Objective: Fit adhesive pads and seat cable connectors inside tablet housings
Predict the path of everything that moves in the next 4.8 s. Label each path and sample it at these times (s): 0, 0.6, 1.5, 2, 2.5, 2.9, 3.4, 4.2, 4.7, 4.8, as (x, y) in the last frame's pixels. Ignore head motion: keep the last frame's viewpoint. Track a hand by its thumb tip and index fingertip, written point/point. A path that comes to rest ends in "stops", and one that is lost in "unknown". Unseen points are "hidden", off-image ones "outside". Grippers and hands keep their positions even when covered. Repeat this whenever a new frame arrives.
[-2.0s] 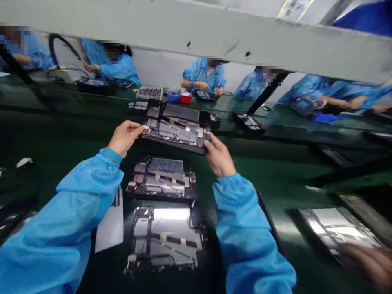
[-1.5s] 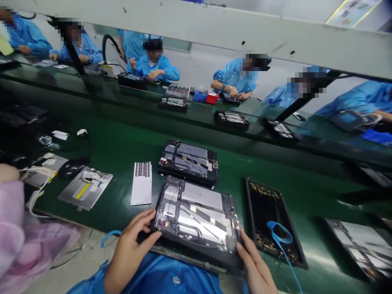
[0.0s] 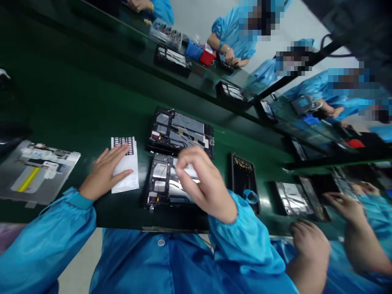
left hand: (130, 169)/(130, 148) (171, 201)/(173, 205) (175, 205)/(176, 207) (177, 205)/(176, 206) (177, 204)/(176, 206) (175, 205)/(173, 202) (173, 207)/(180, 206) (128, 172)/(113, 143) stops
right hand: (177, 168)/(174, 173) (193, 215)/(189, 214) (189, 212)/(185, 207) (186, 210)/(183, 208) (186, 209)/(183, 206) (187, 215)/(185, 210) (185, 218)/(182, 206) (124, 156)/(121, 154) (123, 153)/(120, 153) (127, 152)/(124, 153)

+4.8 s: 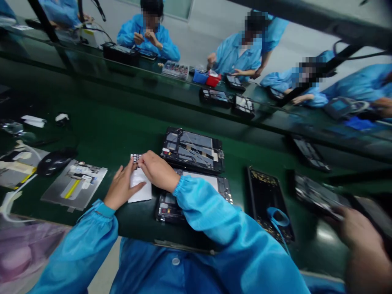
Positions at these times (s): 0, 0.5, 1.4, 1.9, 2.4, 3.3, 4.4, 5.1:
stack of black tablet housings: (193, 151) (193, 151) (193, 151) (193, 151) (193, 151) (193, 151) (195, 145) (203, 144)
left hand: (144, 181)/(134, 156) (201, 225)/(209, 225) (217, 218)/(219, 222) (220, 218)/(219, 221) (221, 218)/(219, 221) (215, 222)/(217, 221) (177, 156)/(168, 130) (178, 159)/(171, 133)
right hand: (144, 165)/(142, 166) (242, 234)/(237, 232) (225, 224)/(220, 222) (228, 223)/(225, 221) (229, 224)/(224, 220) (223, 234)/(222, 218) (208, 168)/(217, 151) (215, 169)/(222, 152)

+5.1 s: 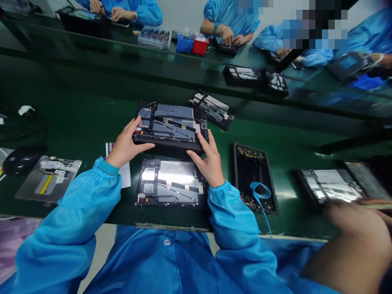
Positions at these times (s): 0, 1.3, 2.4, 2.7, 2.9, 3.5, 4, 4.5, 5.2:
black tablet housing with silver interior: (171, 183) (162, 185) (165, 122) stops
stack of black tablet housings: (170, 127) (170, 147) stops
black tablet housing with silver interior: (212, 109) (212, 109) (174, 100) (172, 79) (168, 39) (178, 193) (175, 181) stops
white sheet of black adhesive pads: (122, 170) (122, 170) (122, 170) (122, 170) (122, 170) (122, 170) (122, 179) (121, 179) (121, 172)
left hand: (152, 146)/(140, 118) (120, 201)/(109, 169) unknown
right hand: (190, 152)/(197, 133) (207, 198)/(209, 180) (195, 99)/(197, 99) (198, 73)/(198, 74) (223, 38)/(219, 38) (210, 191)/(210, 179) (118, 178)/(117, 180) (111, 167)/(111, 170) (170, 212)/(166, 210)

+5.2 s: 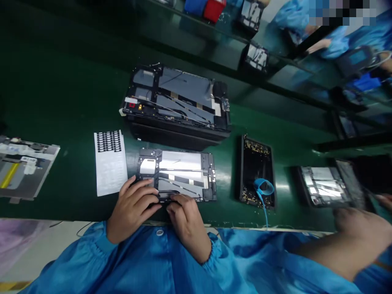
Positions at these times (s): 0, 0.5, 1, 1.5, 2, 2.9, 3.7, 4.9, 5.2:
white sheet of black adhesive pads: (111, 163) (111, 163) (111, 163) (111, 163) (111, 163) (111, 163) (109, 167) (105, 154) (105, 154)
left hand: (158, 204)/(159, 204) (162, 203)/(163, 205) (161, 201)/(165, 203) (165, 200)/(166, 202) (164, 200)/(166, 203) (165, 200)/(162, 200) (114, 167)/(107, 143) (175, 209)/(174, 208) (174, 209)/(173, 210)
right hand: (171, 210)/(167, 207) (172, 207)/(165, 202) (174, 208)/(168, 204) (176, 205)/(171, 201) (177, 206)/(170, 200) (173, 212)/(170, 202) (118, 157)/(116, 157) (194, 212)/(189, 211) (186, 210)/(179, 206)

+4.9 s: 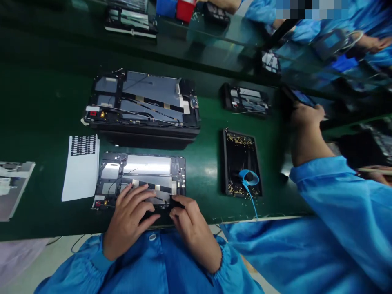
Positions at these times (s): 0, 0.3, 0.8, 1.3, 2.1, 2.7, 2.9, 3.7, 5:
left hand: (157, 214)/(155, 213) (155, 213)/(155, 215) (157, 210)/(158, 211) (159, 209)/(160, 211) (160, 207)/(157, 207) (161, 207)/(155, 203) (160, 206)/(155, 203) (126, 204)/(123, 196) (157, 211)/(157, 211)
right hand: (176, 215)/(171, 213) (168, 213)/(161, 210) (166, 213)/(161, 210) (174, 212)/(168, 208) (171, 212)/(167, 209) (173, 218)/(166, 209) (172, 217)/(166, 210) (169, 220)/(164, 210) (171, 210)/(173, 206)

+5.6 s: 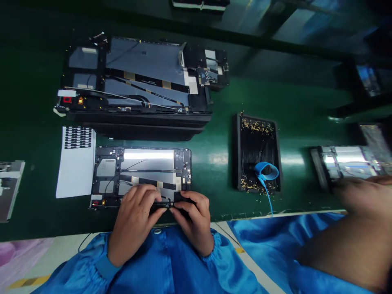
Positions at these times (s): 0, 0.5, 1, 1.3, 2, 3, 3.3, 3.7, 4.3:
stack of black tablet housings: (138, 127) (138, 127) (138, 127) (138, 127) (138, 127) (138, 127) (138, 127) (138, 127) (141, 79)
black tablet housing with silver interior: (142, 177) (141, 178) (137, 199) (118, 205) hidden hidden hidden hidden hidden
black tablet housing with silver interior: (213, 65) (213, 65) (213, 65) (213, 65) (213, 65) (99, 176) (151, 193) (154, 175) (154, 175)
left hand: (162, 207)/(161, 204) (102, 204)/(93, 197) (91, 217)/(86, 192) unknown
right hand: (176, 209)/(176, 206) (168, 214)/(162, 210) (178, 214)/(179, 201) (192, 214)/(202, 198) (193, 42)/(191, 44) (291, 163)/(270, 97) (201, 192)/(194, 178) (191, 150)/(191, 138) (171, 94)/(172, 85)

